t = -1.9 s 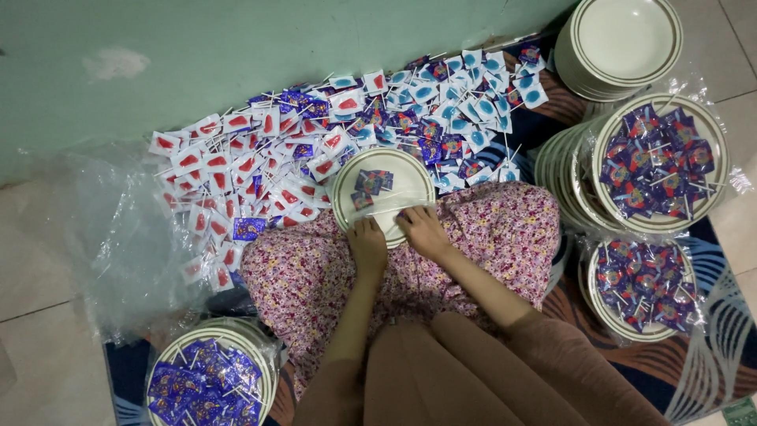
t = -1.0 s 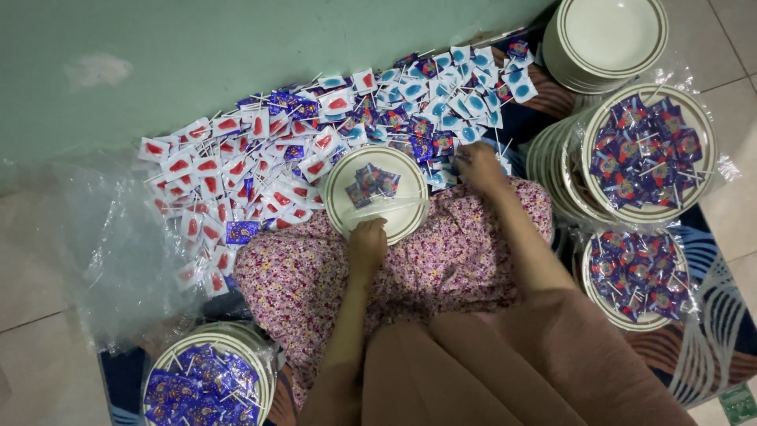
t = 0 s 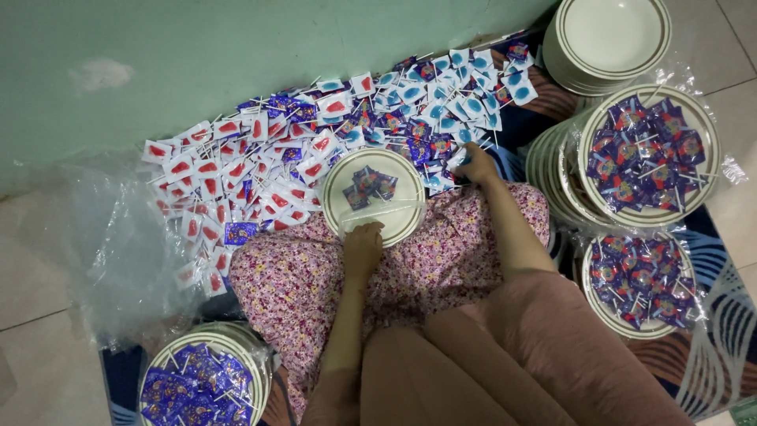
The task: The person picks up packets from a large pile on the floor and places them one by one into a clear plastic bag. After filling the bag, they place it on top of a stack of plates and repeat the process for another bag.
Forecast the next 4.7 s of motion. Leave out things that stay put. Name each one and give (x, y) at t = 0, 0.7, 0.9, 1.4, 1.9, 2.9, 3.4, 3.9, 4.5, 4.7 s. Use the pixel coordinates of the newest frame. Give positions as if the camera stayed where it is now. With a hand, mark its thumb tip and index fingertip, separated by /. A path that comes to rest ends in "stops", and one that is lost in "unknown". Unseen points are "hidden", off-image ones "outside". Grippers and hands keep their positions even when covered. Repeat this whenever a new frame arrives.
small bunch of purple and blue lollipop packets: (460, 157) (452, 165) (419, 209) (388, 225) (380, 228) hidden hidden hidden hidden hidden
left hand: (376, 232)/(383, 227) (376, 229)/(381, 222) (394, 240)/(387, 221) (367, 239)/(368, 234) (370, 236)/(366, 234) (378, 227)/(371, 222) stops
right hand: (453, 170)/(460, 148) (448, 166)/(451, 164) (413, 216)/(411, 209) (411, 218)/(405, 211) (400, 236)/(397, 235) (409, 207)/(401, 211) (457, 186)/(467, 156) (445, 184)/(439, 170) (452, 154)/(460, 151) (468, 147)/(471, 151)

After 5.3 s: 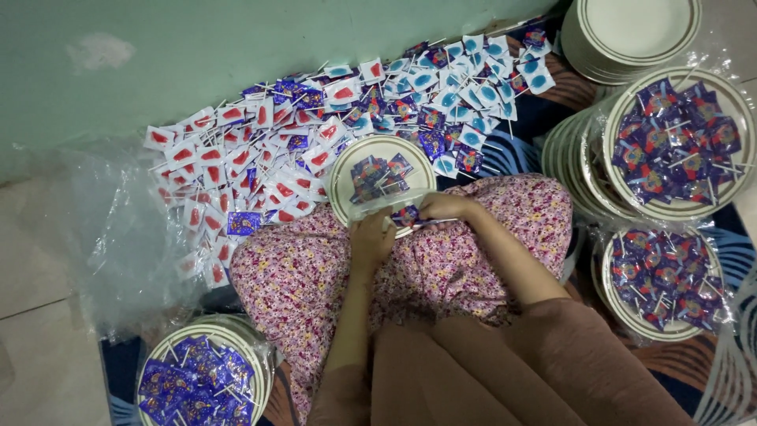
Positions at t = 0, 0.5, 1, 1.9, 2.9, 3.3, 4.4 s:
purple lollipop packet: (468, 160) (468, 160) (468, 160) (468, 160) (465, 154) (464, 152) (418, 185)
left hand: (393, 226)/(391, 210) (378, 217)/(374, 214) (376, 220)/(379, 214) (384, 220)/(374, 216) (399, 233)/(392, 216) (401, 232)/(391, 219) (381, 216)/(382, 211)
right hand: (416, 220)/(425, 227) (409, 225)/(401, 210) (406, 229)/(399, 212) (386, 212)/(396, 202) (456, 182)/(460, 128) (461, 171)/(464, 148) (415, 195)/(412, 178)

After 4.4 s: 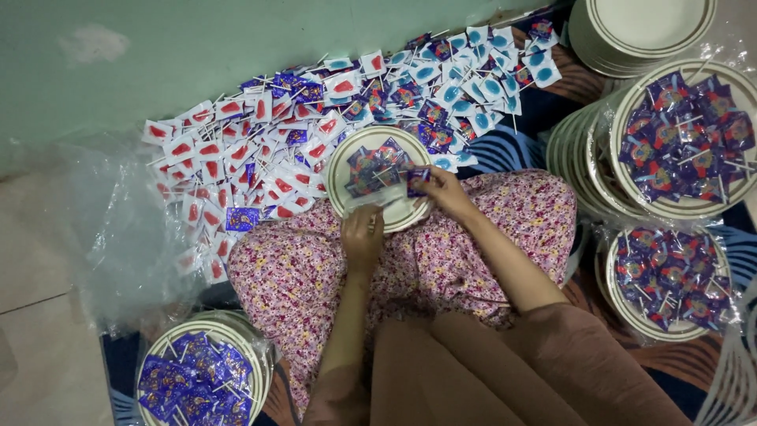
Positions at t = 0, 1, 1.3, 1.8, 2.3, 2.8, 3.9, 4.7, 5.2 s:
purple lollipop packet: (418, 181) (393, 205) hidden hidden hidden hidden hidden hidden hidden
small bunch of purple and blue lollipop packets: (452, 161) (452, 161) (452, 161) (451, 159) (449, 157) (446, 165) (410, 210) (405, 208) hidden
left hand: (381, 213)/(381, 207) (384, 217)/(383, 208) (386, 217)/(378, 205) (387, 216)/(386, 205) (388, 215)/(391, 208) (388, 215)/(391, 209) (401, 214)/(391, 205) (401, 225)/(396, 212) (394, 221)/(378, 205)
right hand: (415, 191)/(412, 173) (397, 216)/(403, 212) (396, 210)/(401, 192) (432, 168)/(426, 158) (438, 178)/(444, 152) (450, 171)/(444, 158) (413, 206)/(405, 197) (417, 206)/(408, 198) (408, 209)/(404, 203)

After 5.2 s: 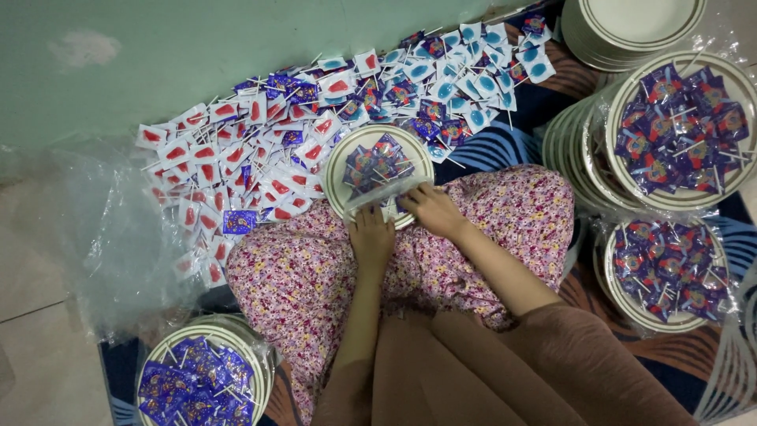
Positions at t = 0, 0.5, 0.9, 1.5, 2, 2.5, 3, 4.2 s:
small bunch of purple and blue lollipop packets: hidden hidden (454, 133) (456, 130) (461, 134) (417, 173) (410, 178) (390, 199)
left hand: (393, 222)/(376, 206) (390, 216)/(373, 207) (387, 216)/(380, 204) (387, 215)/(381, 208) (385, 216)/(383, 212) (394, 210)/(391, 207) (382, 217)/(378, 214) (384, 213)/(383, 210)
right hand: (407, 209)/(402, 203) (410, 209)/(406, 194) (451, 152)/(458, 122) (440, 164)/(442, 143) (458, 143)/(466, 140) (422, 174)/(422, 169) (416, 183)/(412, 178) (397, 208)/(395, 202)

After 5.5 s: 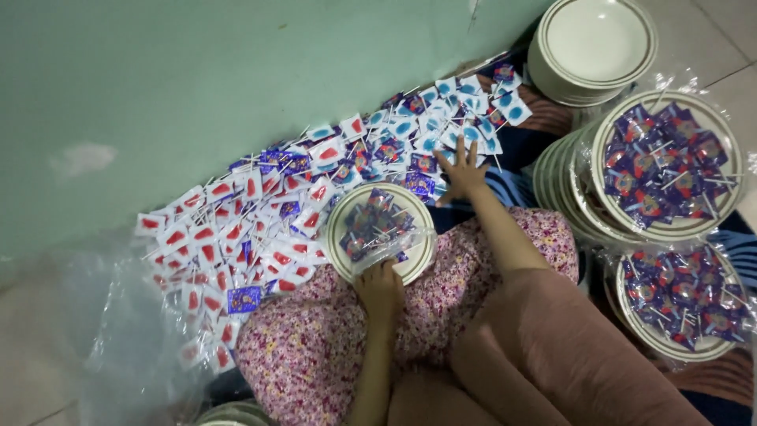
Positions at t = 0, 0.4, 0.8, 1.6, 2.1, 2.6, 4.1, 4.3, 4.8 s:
small bunch of purple and blue lollipop packets: hidden (463, 168) (471, 182) (486, 178) (438, 236) (410, 254) (401, 257) (398, 254) hidden
left hand: (393, 272)/(393, 263) (395, 274)/(393, 262) (401, 278)/(400, 266) (399, 277)/(399, 264) (390, 259)/(399, 262) (412, 280)/(407, 261) (398, 273)/(385, 248) stops
right hand: (438, 206)/(435, 152) (460, 191)/(454, 172) (469, 191)/(472, 180) (492, 173)/(495, 171) (441, 230)/(444, 231) (403, 258)/(414, 251) (407, 256)/(403, 251) (406, 260)/(406, 249) (399, 268)/(395, 248)

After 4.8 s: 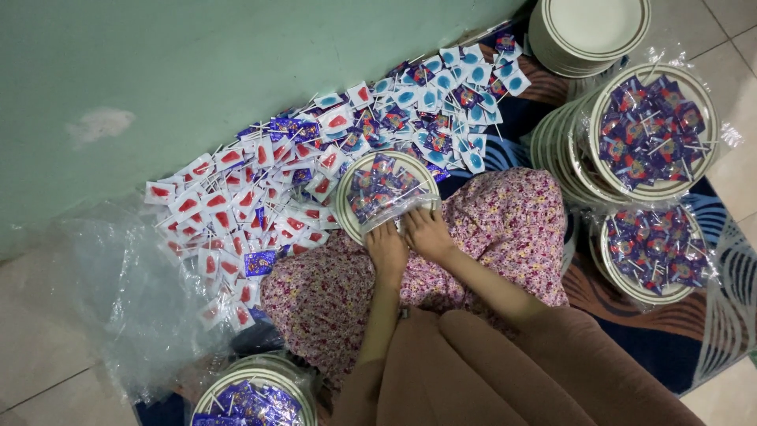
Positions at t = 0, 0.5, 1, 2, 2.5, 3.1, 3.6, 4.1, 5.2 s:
small bunch of purple and blue lollipop packets: hidden hidden hidden (451, 170) (412, 221) (413, 222) (413, 218) (409, 224) hidden
right hand: (405, 233)/(401, 214) (410, 233)/(405, 227) (458, 169)/(470, 127) (450, 174)/(453, 172) (409, 230)/(416, 221) (425, 216)/(424, 209) (421, 224)/(424, 224) (410, 241)/(418, 225) (470, 136)/(475, 91)

